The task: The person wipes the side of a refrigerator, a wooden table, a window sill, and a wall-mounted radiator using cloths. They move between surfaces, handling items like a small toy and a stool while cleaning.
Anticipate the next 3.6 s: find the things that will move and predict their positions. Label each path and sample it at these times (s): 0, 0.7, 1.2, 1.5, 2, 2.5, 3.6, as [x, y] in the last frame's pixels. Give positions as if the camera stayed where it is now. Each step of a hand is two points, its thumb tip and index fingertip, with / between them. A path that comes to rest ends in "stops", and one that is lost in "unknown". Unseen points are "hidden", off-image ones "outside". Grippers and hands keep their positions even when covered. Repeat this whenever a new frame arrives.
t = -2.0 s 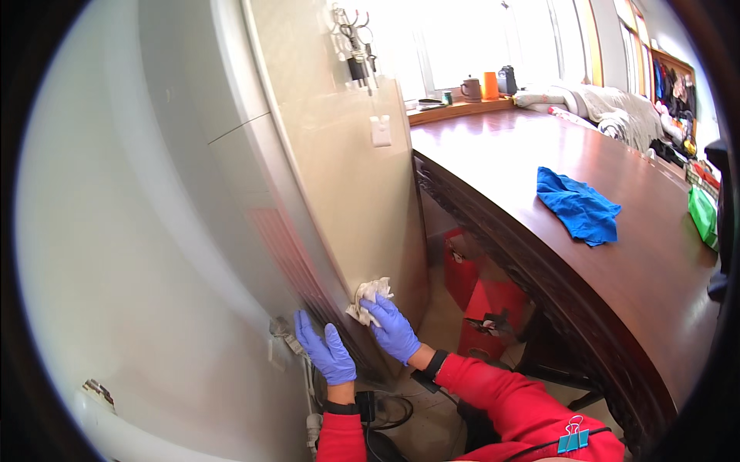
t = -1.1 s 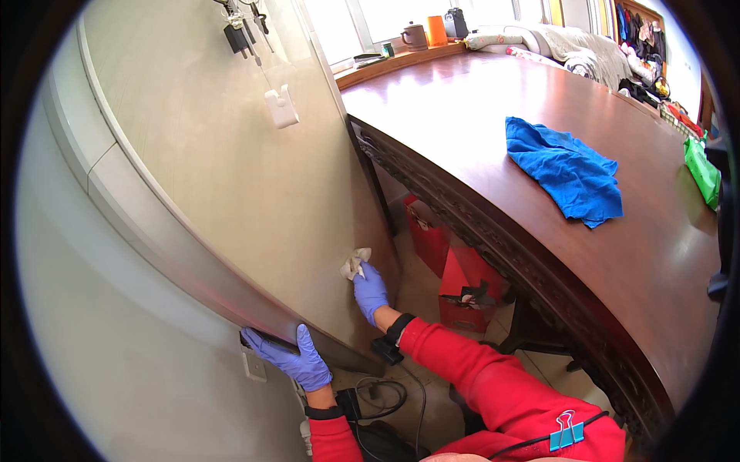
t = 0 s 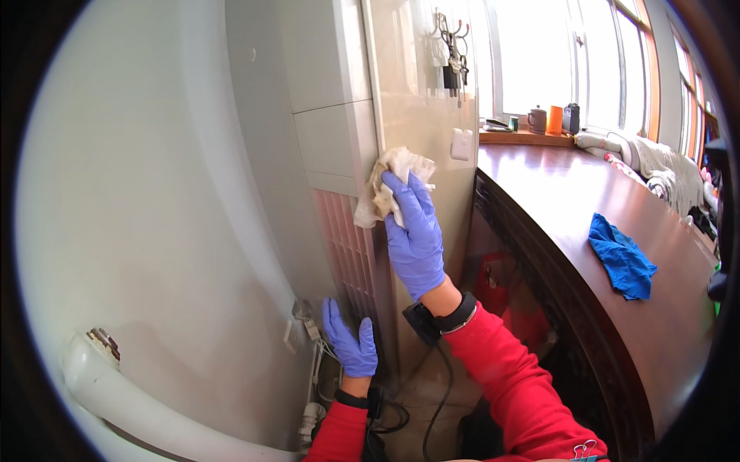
crumpled white wipe: [391, 180] [400, 192] [387, 156] [436, 249] [421, 169] [437, 266] [413, 238]
left hand: [368, 319]/[332, 301] [353, 319]/[319, 304] [347, 319]/[316, 304] [344, 320]/[315, 305] [355, 319]/[328, 303] [363, 319]/[327, 300] [363, 325]/[326, 303]
right hand: [395, 219]/[391, 184] [404, 229]/[400, 195] [396, 195]/[389, 157] [428, 260]/[438, 242] [413, 192]/[418, 166] [427, 277]/[436, 263] [402, 266]/[403, 241]

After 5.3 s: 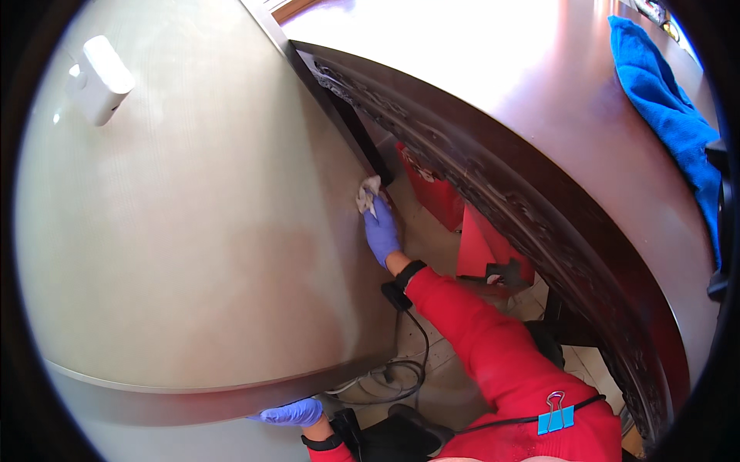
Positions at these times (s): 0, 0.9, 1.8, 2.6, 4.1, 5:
crumpled white wipe: [368, 194] [381, 171] [402, 273] [331, 297] [367, 348] hidden
left hand: [259, 418]/[227, 390] [264, 425]/[237, 406] [264, 427]/[239, 412] [318, 394]/[300, 380] [316, 421]/[317, 413] unknown
right hand: [366, 207]/[365, 189] [381, 180]/[386, 170] [400, 275]/[396, 276] [339, 312]/[332, 298] [365, 363]/[362, 355] unknown

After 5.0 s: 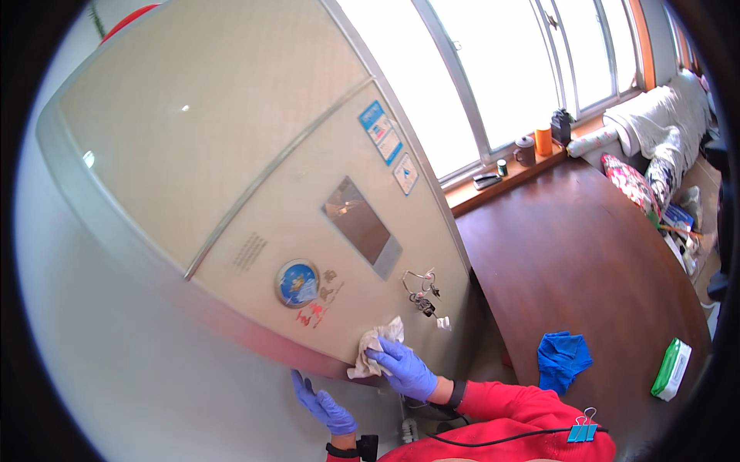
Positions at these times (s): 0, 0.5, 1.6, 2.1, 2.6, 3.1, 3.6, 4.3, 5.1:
crumpled white wipe: [375, 348] [319, 255] [222, 235] [341, 112] [360, 111] [121, 225] [309, 331] [376, 156] [424, 138]
left hand: [321, 391]/[295, 373] [342, 367]/[295, 359] [336, 374]/[297, 357] [323, 367]/[287, 354] [332, 361]/[292, 353] [334, 366]/[298, 350] [292, 377]/[273, 351] [285, 369]/[257, 347] [386, 390]/[358, 363]
right hand: [384, 367]/[368, 350] [332, 281]/[304, 259] [248, 271]/[207, 265] [347, 126]/[333, 116] [372, 126]/[358, 103] [160, 234]/[114, 230] [328, 354]/[297, 356] [390, 181]/[368, 159] [431, 139]/[433, 114]

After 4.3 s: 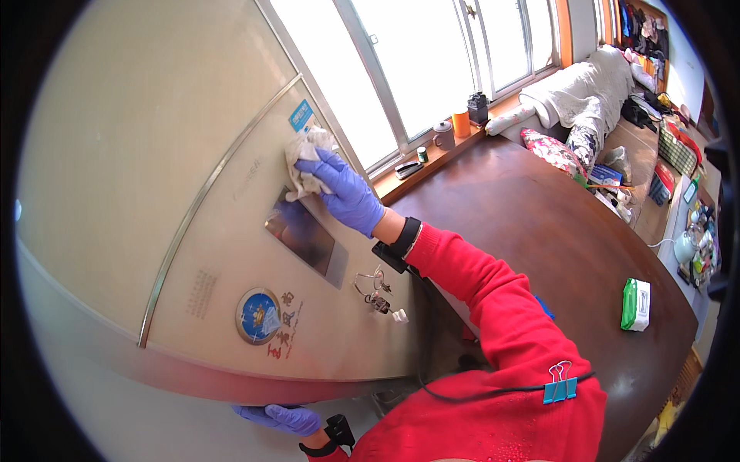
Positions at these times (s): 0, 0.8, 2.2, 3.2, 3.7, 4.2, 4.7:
crumpled white wipe: [308, 159] [362, 134] [352, 235] [394, 219] [441, 230] [449, 237] [458, 232]
left hand: [268, 407]/[228, 390] [379, 398]/[345, 381] [424, 335]/[423, 311] [356, 375]/[364, 351] [238, 444]/[200, 422] [217, 434]/[199, 421] [218, 420]/[187, 392]
right hand: [325, 184]/[300, 164] [372, 134]/[370, 108] [378, 218]/[357, 198] [399, 227]/[393, 210] [440, 227]/[437, 220] [448, 229]/[445, 224] [458, 224]/[455, 219]

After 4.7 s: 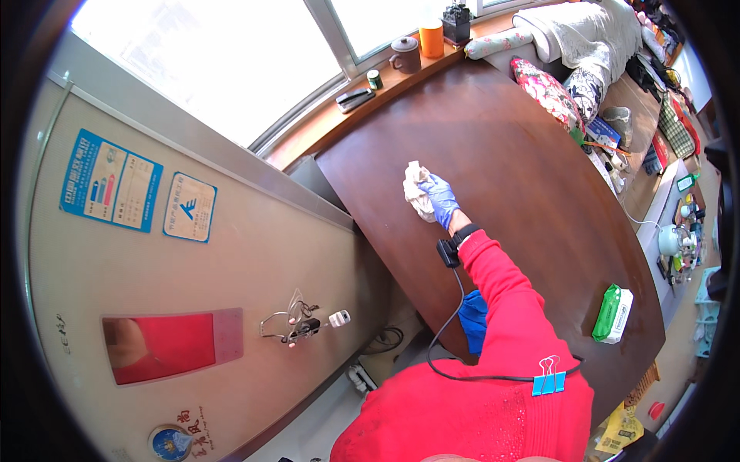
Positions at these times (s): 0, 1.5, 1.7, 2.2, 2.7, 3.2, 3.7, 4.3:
crumpled white wipe: [417, 191] [493, 246] [512, 269] [511, 323] [503, 315] [520, 197] [475, 142] [484, 119]
blue cloth: [472, 320] [472, 320] [472, 320] [472, 320] [484, 292] [496, 174] [448, 164] [448, 164]
left hand: outside outside [190, 458]/outside [184, 459]/outside outside outside outside [390, 206]/[371, 194]
right hand: [418, 180]/[414, 173] [500, 237]/[495, 227] [518, 265]/[513, 252] [514, 317]/[509, 305] [502, 301]/[505, 298] [523, 181]/[518, 177] [475, 130]/[471, 130] [480, 112]/[476, 115]

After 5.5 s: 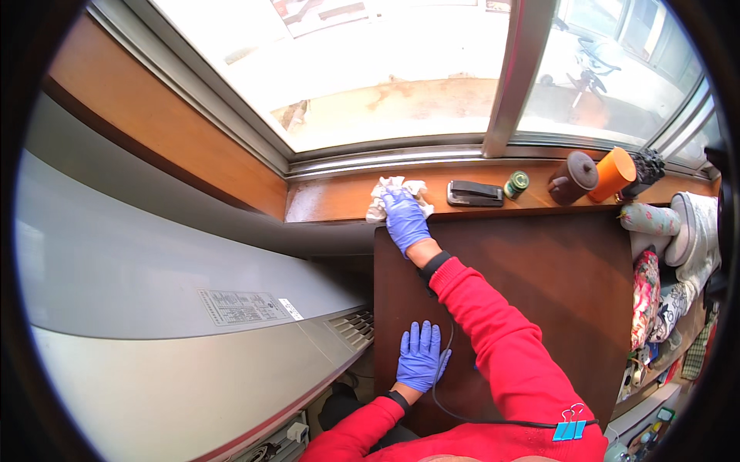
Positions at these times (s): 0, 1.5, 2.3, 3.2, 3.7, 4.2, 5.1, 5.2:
crumpled white wipe: [395, 196] [323, 193] [275, 198] [208, 156] [286, 187] [254, 138] [388, 149] [396, 151]
left hand: [447, 351]/[435, 326] [448, 357]/[434, 347] [442, 356]/[430, 352] [439, 357]/[428, 352] [441, 364]/[430, 358] [437, 365]/[427, 358] [448, 354]/[436, 330] [448, 354]/[436, 330]
right hand: [389, 203]/[382, 189] [317, 194]/[310, 188] [279, 209]/[276, 202] [226, 177]/[218, 154] [295, 197]/[290, 184] [263, 150]/[259, 137] [381, 147]/[389, 143] [392, 150]/[404, 144]

